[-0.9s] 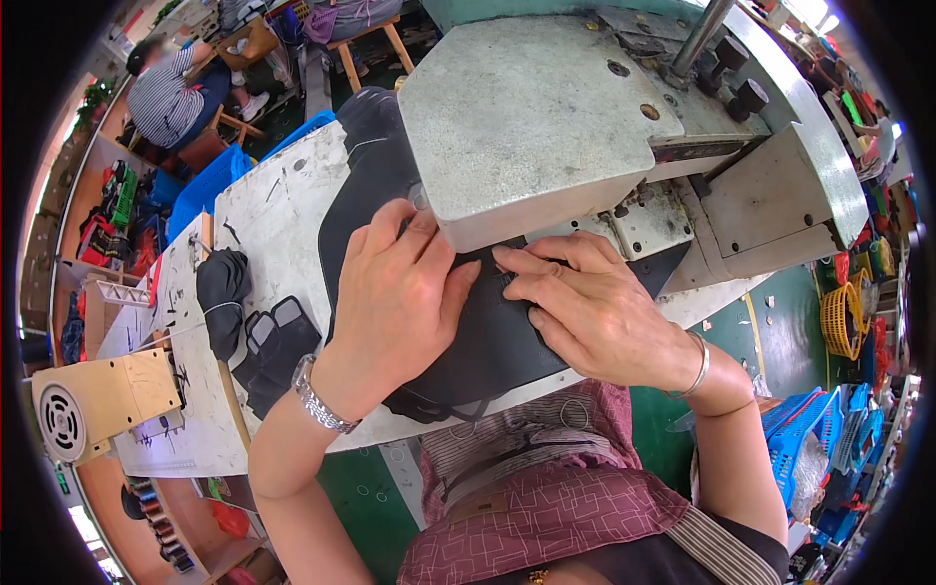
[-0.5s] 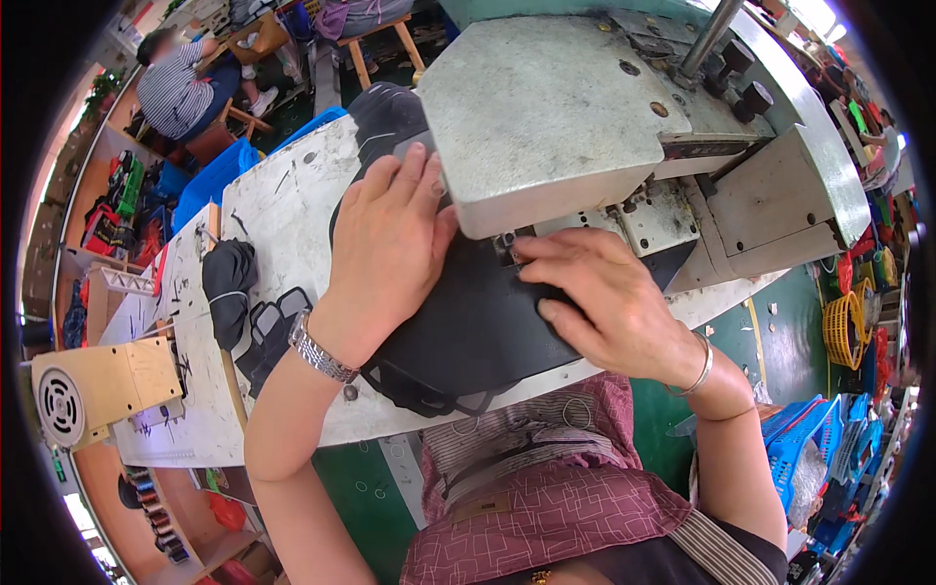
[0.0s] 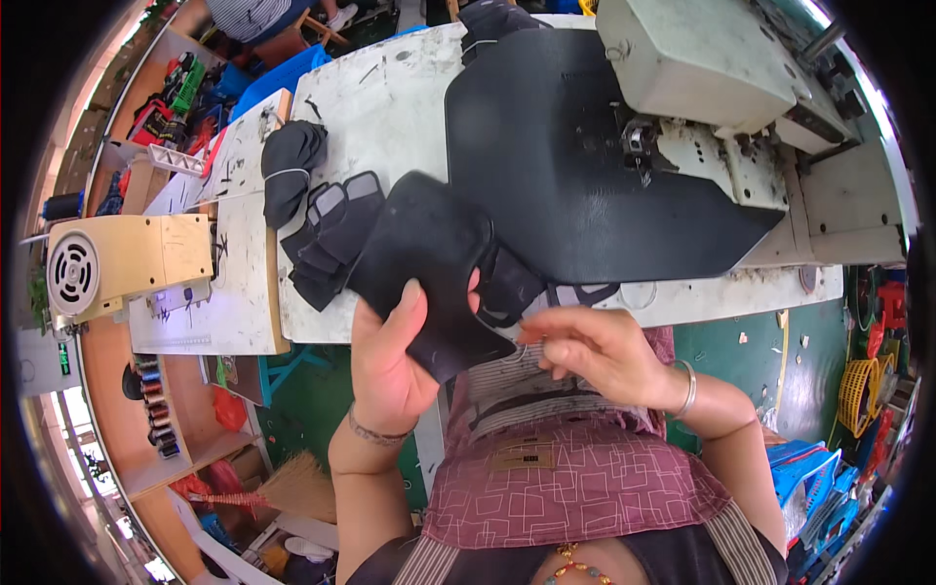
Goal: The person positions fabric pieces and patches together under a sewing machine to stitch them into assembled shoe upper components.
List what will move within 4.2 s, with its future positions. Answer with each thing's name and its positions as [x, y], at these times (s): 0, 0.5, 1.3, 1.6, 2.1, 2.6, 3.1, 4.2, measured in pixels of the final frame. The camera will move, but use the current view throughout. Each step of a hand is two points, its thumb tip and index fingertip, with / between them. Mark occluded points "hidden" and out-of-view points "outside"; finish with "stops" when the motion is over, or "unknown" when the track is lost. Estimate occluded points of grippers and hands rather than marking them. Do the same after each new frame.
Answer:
black shoe upper piece with grey patch: [424, 268] [350, 230] [354, 217] stops
black shoe upper piece with grey patch: hidden hidden hidden hidden hidden hidden [556, 295] [617, 235]
left hand: [410, 294]/[422, 240] [365, 259]/[338, 222] [467, 243]/[462, 228] [325, 221]/[314, 232] [304, 225]/[307, 230] [472, 425]/[460, 419] [544, 291]/[548, 277] [599, 295]/[599, 194]
right hand: [536, 357]/[527, 335] [541, 395]/[548, 396] [587, 296]/[591, 275] [445, 277]/[426, 244] [364, 269]/[342, 224] [464, 346]/[460, 327] [604, 293]/[596, 275] [678, 284]/[674, 252]

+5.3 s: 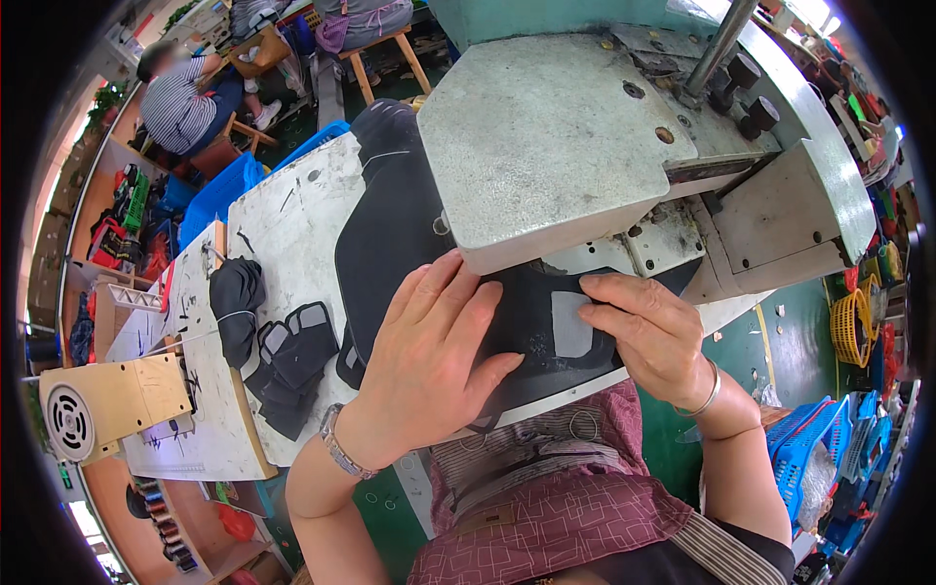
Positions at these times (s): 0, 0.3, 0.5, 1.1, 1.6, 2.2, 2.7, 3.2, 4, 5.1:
black shoe upper piece with grey patch: [512, 314] [496, 306] [486, 302] [420, 240] [419, 222] [410, 230] [403, 249] [429, 293] [424, 273] [378, 441]
left hand: [503, 362]/[493, 282] [493, 345]/[483, 267] [490, 334]/[474, 262] [474, 285]/[471, 233] [468, 294]/[478, 276] [473, 315]/[492, 285] [471, 304]/[485, 275] [483, 333]/[490, 277] [477, 293]/[464, 262] [371, 465]/[381, 419]
right hand: [603, 325]/[592, 308] [597, 329]/[581, 304] [589, 332]/[574, 305] [566, 341]/[536, 315] [553, 332]/[531, 304] [555, 332]/[538, 307] [556, 329]/[541, 305] [555, 328]/[537, 303] [552, 332]/[541, 313] [487, 451]/[470, 452]

